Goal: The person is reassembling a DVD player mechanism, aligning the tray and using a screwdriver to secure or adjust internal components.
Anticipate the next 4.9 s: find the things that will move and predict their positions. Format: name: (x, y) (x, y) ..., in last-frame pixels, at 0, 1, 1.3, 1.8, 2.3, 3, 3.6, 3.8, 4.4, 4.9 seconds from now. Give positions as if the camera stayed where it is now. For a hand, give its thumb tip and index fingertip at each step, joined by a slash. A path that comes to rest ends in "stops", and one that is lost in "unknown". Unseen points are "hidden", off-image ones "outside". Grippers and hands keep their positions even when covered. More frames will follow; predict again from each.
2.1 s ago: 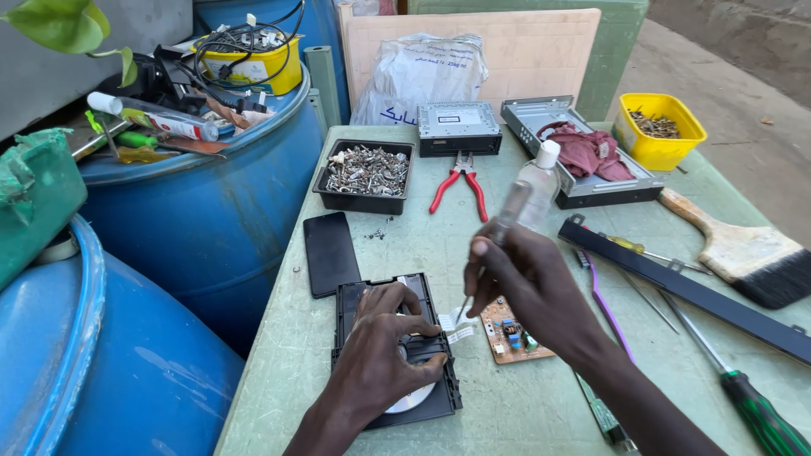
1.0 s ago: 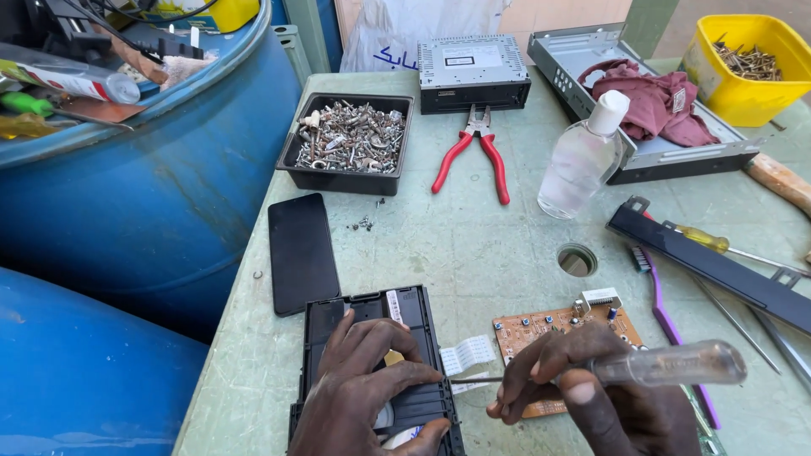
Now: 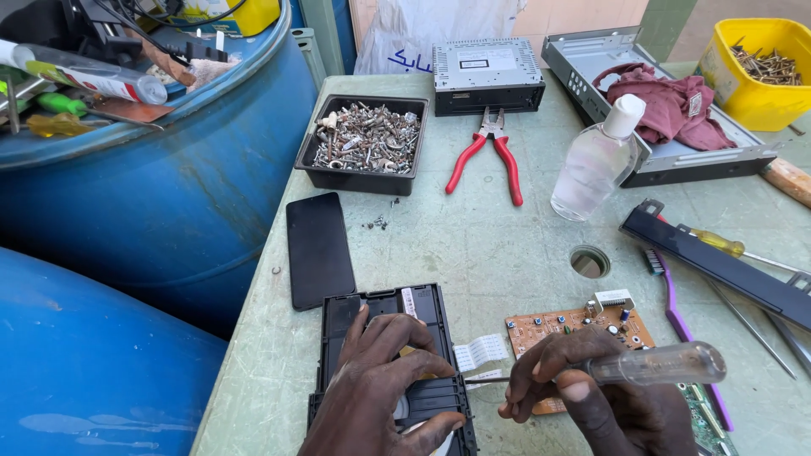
clear-handled screwdriver: (601, 370) (599, 368) (626, 377) (568, 388) (591, 344) (622, 351) (626, 355) (630, 359) (542, 376) (521, 386)
black DVD drive mechanism: (389, 383) (391, 390) (390, 391) (388, 398) (392, 402) (392, 407) (391, 405) (395, 405) (392, 406) (385, 411)
white disc with blue handwriting: (394, 408) (397, 420) (396, 422) (392, 430) (394, 435) (393, 438) (393, 436) (395, 436) (393, 437) (388, 439)
left hand: (460, 422)/(451, 376) (464, 419)/(449, 383) (461, 420)/(445, 382) (461, 418)/(447, 388) (461, 420)/(450, 391) (452, 406)/(444, 371) (452, 410)/(444, 371) stops
right hand: (569, 380)/(541, 376) (571, 375)/(541, 382) (595, 384)/(558, 390) (527, 400)/(511, 422) (585, 335)/(556, 358) (619, 344)/(580, 363) (626, 353)/(577, 367) (621, 360)/(577, 371) (505, 354)/(478, 370) (486, 381)/(467, 390)

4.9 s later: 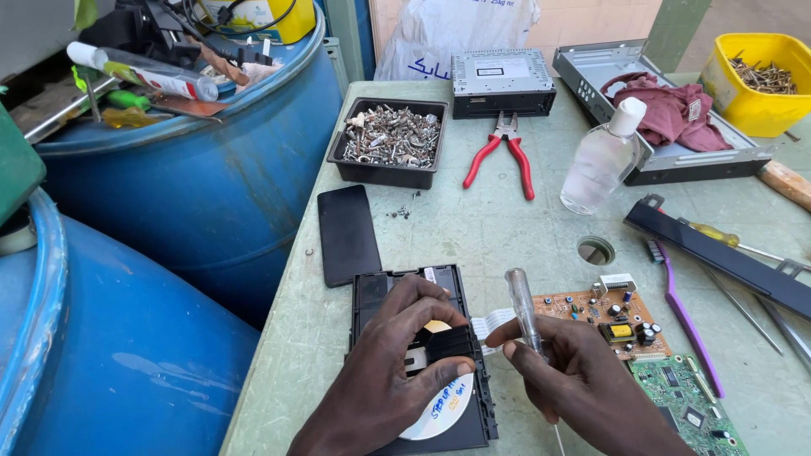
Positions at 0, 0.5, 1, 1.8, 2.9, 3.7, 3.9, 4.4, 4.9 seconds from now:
clear-handled screwdriver: (533, 348) (614, 306) (611, 301) (504, 302) (430, 295) (474, 303) (460, 307) (435, 311) (429, 310)
left hand: (474, 357)/(466, 330) (476, 378)/(471, 348) (478, 373)/(472, 343) (478, 376)/(470, 349) (478, 376)/(466, 333) (485, 378)/(475, 356) (484, 374)/(470, 350) (477, 374)/(477, 340) (469, 376)/(472, 349)
right hand: (502, 343)/(484, 353) (589, 303)/(554, 329) (587, 300)/(553, 321) (471, 318)/(485, 350) (406, 312)/(441, 335) (445, 316)/(482, 355) (433, 319)/(454, 343) (413, 324)/(442, 346) (412, 328)/(420, 340)

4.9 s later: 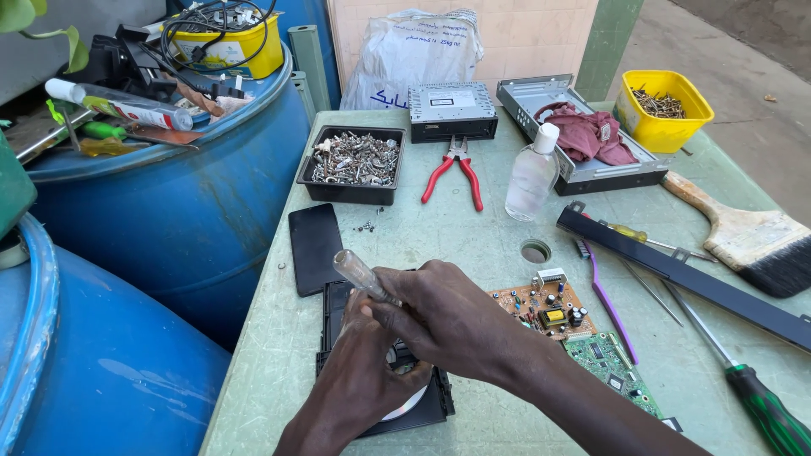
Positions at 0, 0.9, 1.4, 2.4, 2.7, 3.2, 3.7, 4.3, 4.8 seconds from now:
clear-handled screwdriver: (384, 295) (385, 298) (387, 300) (460, 284) (446, 277) (487, 306) (592, 266) (794, 257) (647, 317)
left hand: (425, 358)/(427, 335) (428, 361)/(432, 332) (432, 361)/(425, 344) (436, 363)/(428, 342) (437, 361)/(427, 344) (436, 362)/(426, 345) (437, 360)/(433, 337) (429, 359)/(424, 339) (316, 377)/(320, 345)
right hand: (370, 309)/(378, 321) (369, 308)/(399, 326) (369, 313)/(390, 331) (433, 298)/(437, 328) (420, 288)/(430, 318) (456, 317)/(450, 337) (562, 257)/(540, 277) (766, 226)/(743, 214) (628, 314)/(649, 313)

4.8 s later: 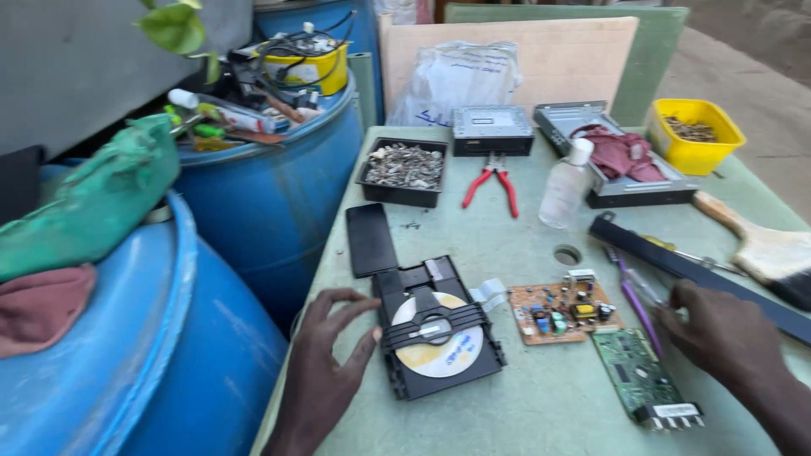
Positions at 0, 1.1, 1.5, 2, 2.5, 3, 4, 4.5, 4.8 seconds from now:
black DVD drive mechanism: (435, 326) (412, 325) (420, 325) (429, 332) (434, 336) (439, 338) (466, 297) (476, 276) (479, 272)
white disc with blue handwriting: (436, 333) (416, 332) (425, 334) (437, 337) (447, 337) (450, 340) (481, 292) (492, 272) (492, 270)
left hand: (378, 330)/(382, 304) (375, 379)/(372, 334) (377, 380)/(369, 328) (390, 393)/(384, 342) (407, 403)/(401, 360) (374, 350)/(360, 300) (437, 333)/(401, 284) (443, 295)/(420, 270) (437, 273)/(439, 242)
right hand: (654, 312)/(674, 314) (385, 350)/(378, 338) (449, 310)/(439, 291) (508, 347)/(499, 331) (533, 410)/(468, 371) (531, 381)/(519, 348) (528, 302)/(525, 263) (541, 272)/(535, 241) (527, 282)/(528, 238)

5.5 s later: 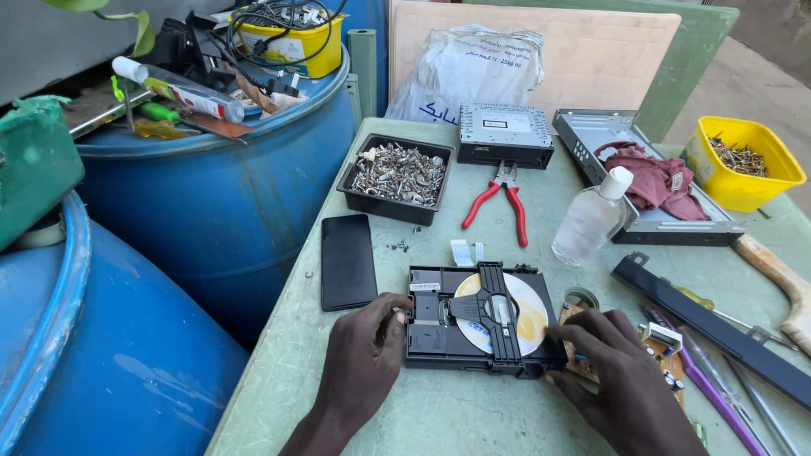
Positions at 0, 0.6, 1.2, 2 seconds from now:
clear-handled screwdriver: (725, 399) (725, 399) (725, 399) (701, 358)
left hand: (400, 316)/(414, 308) (413, 334)/(421, 311) (410, 334)/(417, 304) (391, 317)/(399, 298)
right hand: (550, 378)/(541, 333) (547, 378)/(554, 371) (549, 379)/(550, 368) (671, 335)/(664, 325)

